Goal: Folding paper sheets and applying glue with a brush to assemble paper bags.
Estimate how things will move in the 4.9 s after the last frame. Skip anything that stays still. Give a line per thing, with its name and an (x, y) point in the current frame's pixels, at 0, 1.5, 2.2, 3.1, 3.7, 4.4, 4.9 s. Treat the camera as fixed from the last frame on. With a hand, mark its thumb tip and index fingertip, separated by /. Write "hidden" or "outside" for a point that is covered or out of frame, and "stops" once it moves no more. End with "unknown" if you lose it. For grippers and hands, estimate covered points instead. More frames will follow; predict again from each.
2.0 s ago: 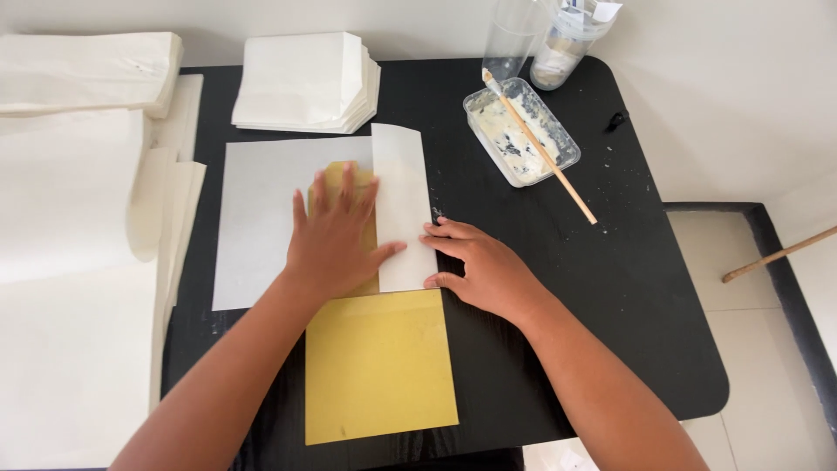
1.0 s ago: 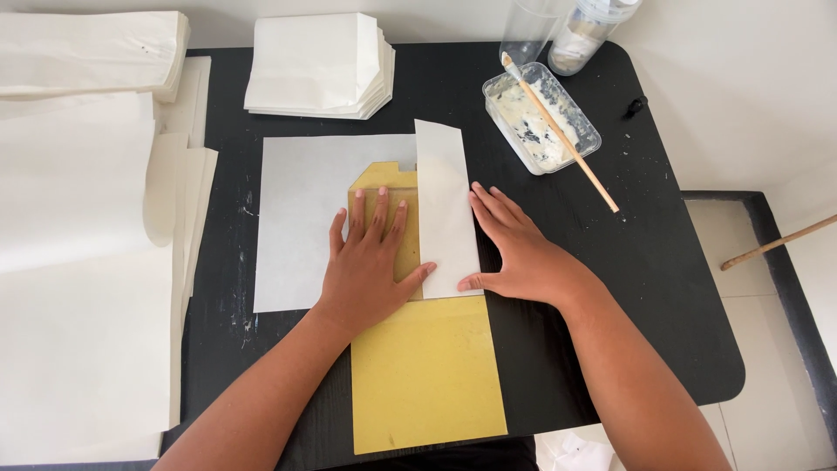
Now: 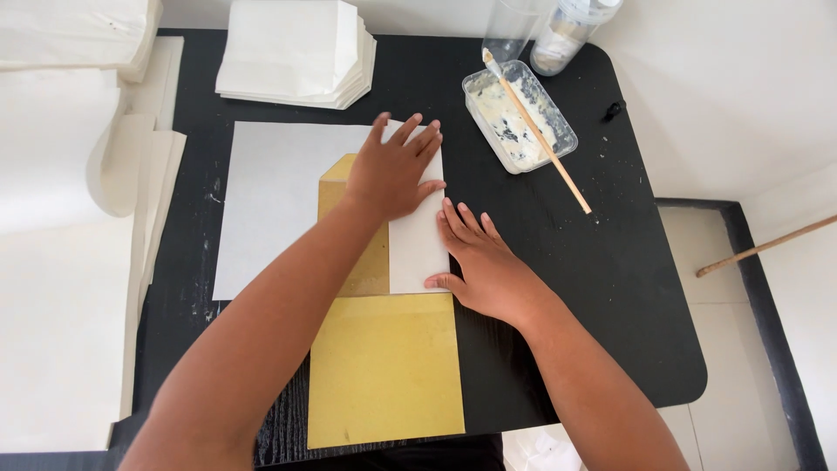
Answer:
white paper sheet: (356, 207) (338, 211) (338, 212) (329, 210) (364, 209) (379, 205) (383, 204)
left hand: (446, 181)/(441, 140) (382, 269)/(387, 239) (289, 215)/(265, 169) (249, 209)/(254, 213) (361, 213)/(357, 238) (373, 238)/(379, 220) (395, 234)/(385, 182)
right hand: (426, 282)/(439, 218) (375, 200)/(393, 157) (373, 198)/(395, 157) (373, 197)/(393, 157) (377, 200)/(394, 159) (407, 193)/(401, 152) (389, 188)/(403, 151)

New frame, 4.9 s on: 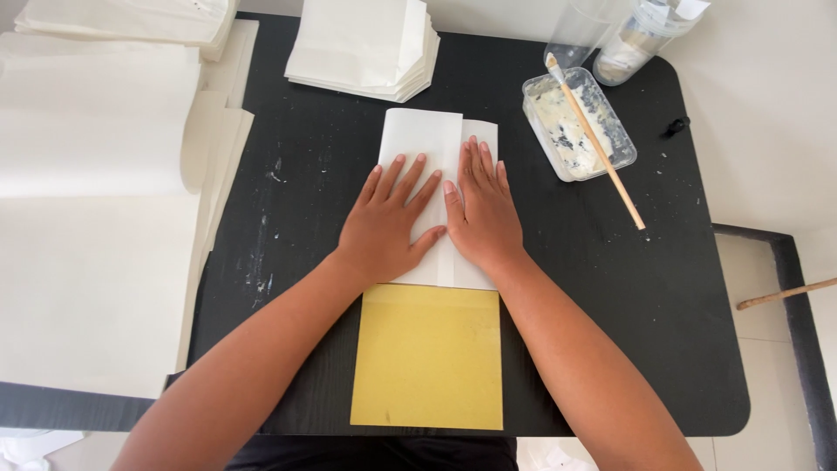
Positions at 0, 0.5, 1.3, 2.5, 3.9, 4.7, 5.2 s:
left hand: (445, 229)/(440, 177) (447, 232)/(440, 179) (441, 231)/(437, 179) (433, 155)/(423, 116) (427, 204)/(409, 153) (475, 270)/(438, 198) (387, 211)/(388, 141)
right hand: (444, 184)/(461, 148) (442, 190)/(458, 152) (439, 193)/(451, 155) (449, 197)/(440, 165) (461, 186)/(454, 156) (460, 187)/(459, 148) (466, 187)/(476, 153)

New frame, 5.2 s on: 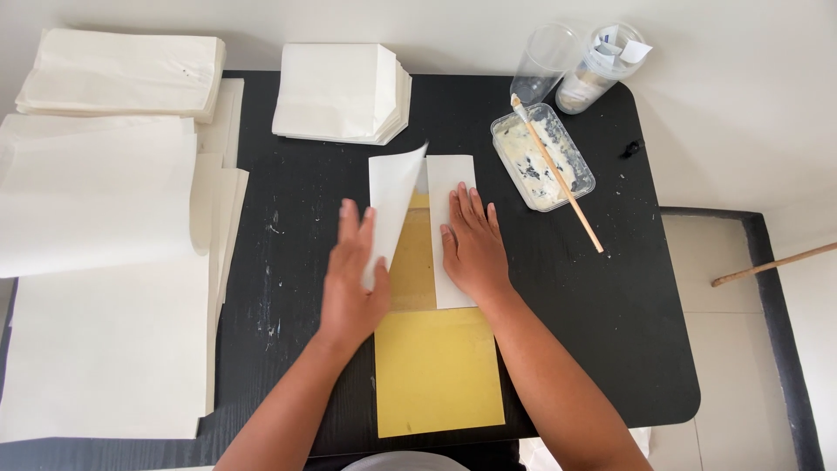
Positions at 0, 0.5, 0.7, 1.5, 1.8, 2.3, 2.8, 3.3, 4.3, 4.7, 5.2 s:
white paper sheet: (421, 232) (414, 228) (401, 228) stops
clear plastic glue tub: (541, 157) (541, 157) (541, 157) (541, 157) (539, 163) (524, 200) stops
long wooden-handled brush: (557, 174) (557, 174) (557, 174) (557, 174) (557, 174) (557, 174) (546, 222) (639, 195) (623, 166) stops
left hand: (376, 265)/(371, 211) (363, 246)/(355, 227) (363, 242)/(358, 226) (445, 303)/(443, 258) stops
right hand: (444, 228)/(451, 195) (445, 227)/(453, 195) (444, 227)/(452, 194) (497, 201)/(491, 189) (507, 205)/(513, 195) (552, 216)/(541, 186) (532, 210)/(526, 203) (573, 203)/(568, 199) (542, 194)/(555, 191) (546, 190)/(557, 184) (546, 192)/(557, 183)

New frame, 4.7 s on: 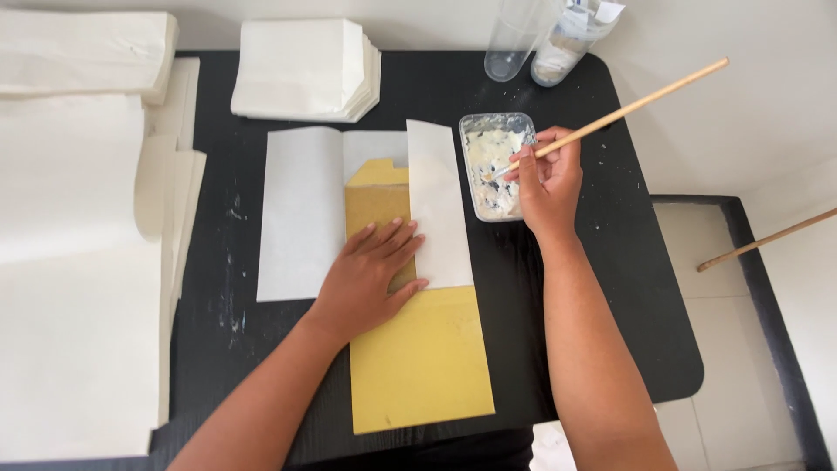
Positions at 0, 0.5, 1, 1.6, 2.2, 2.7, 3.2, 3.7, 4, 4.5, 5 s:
long wooden-handled brush: (608, 119) (608, 119) (636, 123) (606, 124) (608, 124) (588, 153) (566, 154) (577, 140) (523, 187) (546, 141) (563, 142)
right hand: (527, 147)/(538, 141) (528, 149)/(538, 139) (539, 140)/(554, 139) (518, 145)/(530, 148) (521, 149)/(533, 146) (514, 146)/(516, 142) (513, 147)/(505, 147) (514, 151)/(506, 155) (507, 142)/(499, 143) (506, 152)/(491, 152) (502, 151)/(494, 149)

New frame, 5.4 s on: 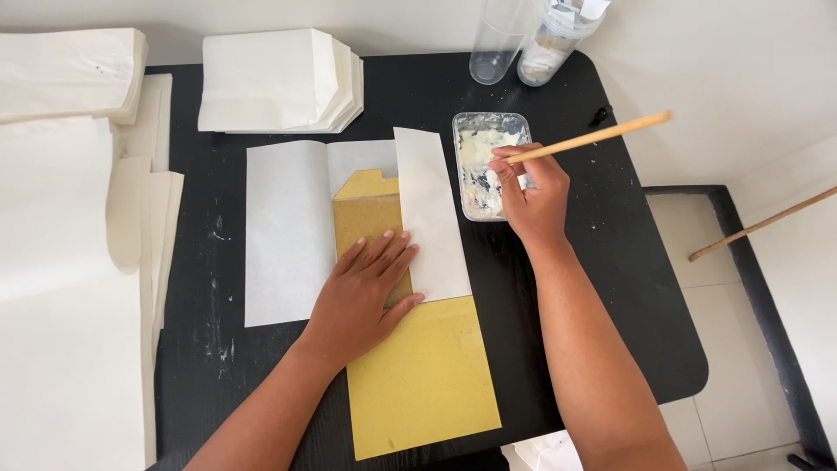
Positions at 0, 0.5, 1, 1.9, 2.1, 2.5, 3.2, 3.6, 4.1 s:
long wooden-handled brush: (573, 143) (594, 153) (571, 144) (563, 127) (581, 112) (615, 120) (572, 108) (577, 110) (634, 113)
right hand: (492, 156)/(492, 152) (505, 151)/(505, 148) (494, 162)/(490, 173) (492, 169)/(489, 184) (510, 161)/(502, 177) (571, 133)/(560, 136) (512, 157)/(517, 155) (519, 155)/(520, 157) (538, 149)/(536, 154)

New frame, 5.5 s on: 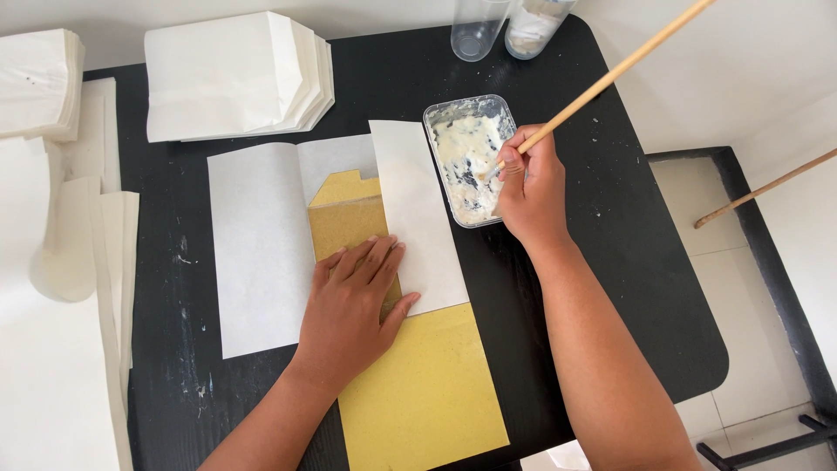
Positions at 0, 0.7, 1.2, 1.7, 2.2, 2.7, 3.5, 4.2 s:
long wooden-handled brush: (599, 86) (621, 90) (641, 91) (628, 152) (632, 128) (655, 121) (629, 144) (662, 104)
right hand: (511, 143)/(512, 149) (535, 136)/(533, 138) (533, 133)/(535, 133) (514, 154)/(517, 150) (520, 161)/(525, 157) (533, 158)/(538, 157) (513, 148)/(506, 144) (534, 136)/(529, 131)

